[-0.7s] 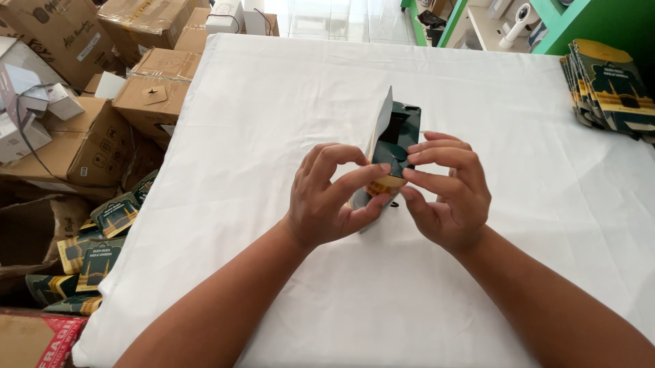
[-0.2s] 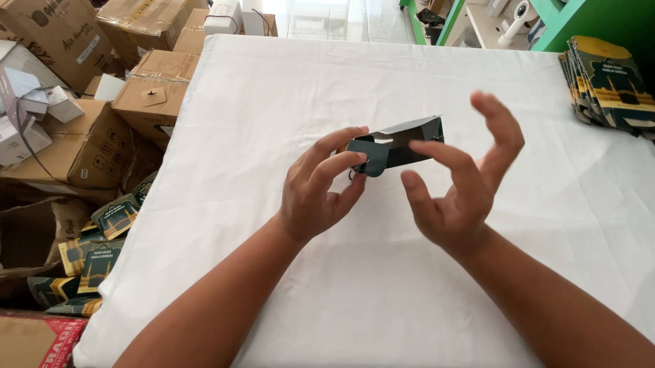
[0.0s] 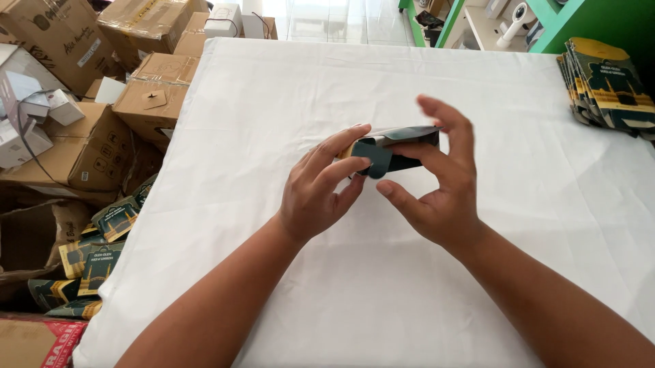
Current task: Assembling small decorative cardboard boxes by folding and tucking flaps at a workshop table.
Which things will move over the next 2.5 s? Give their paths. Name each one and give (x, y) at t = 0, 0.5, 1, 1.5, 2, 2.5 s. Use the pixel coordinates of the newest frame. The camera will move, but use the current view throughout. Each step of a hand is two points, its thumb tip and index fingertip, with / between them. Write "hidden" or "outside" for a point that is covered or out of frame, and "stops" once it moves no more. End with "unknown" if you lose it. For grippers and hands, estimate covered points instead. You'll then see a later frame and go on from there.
dark green and gold cardboard box: (394, 151) (399, 158) (400, 156) (393, 150) (376, 137) (364, 157)
left hand: (361, 165)/(361, 162) (370, 174)/(373, 156) (369, 175)/(369, 165) (365, 170)/(362, 157) (349, 157)/(359, 148) (371, 170)/(362, 157)
right hand: (381, 180)/(388, 146) (394, 157)/(395, 159) (390, 169)/(401, 172) (393, 164)/(395, 140) (412, 147)/(410, 129) (391, 161)/(387, 138)

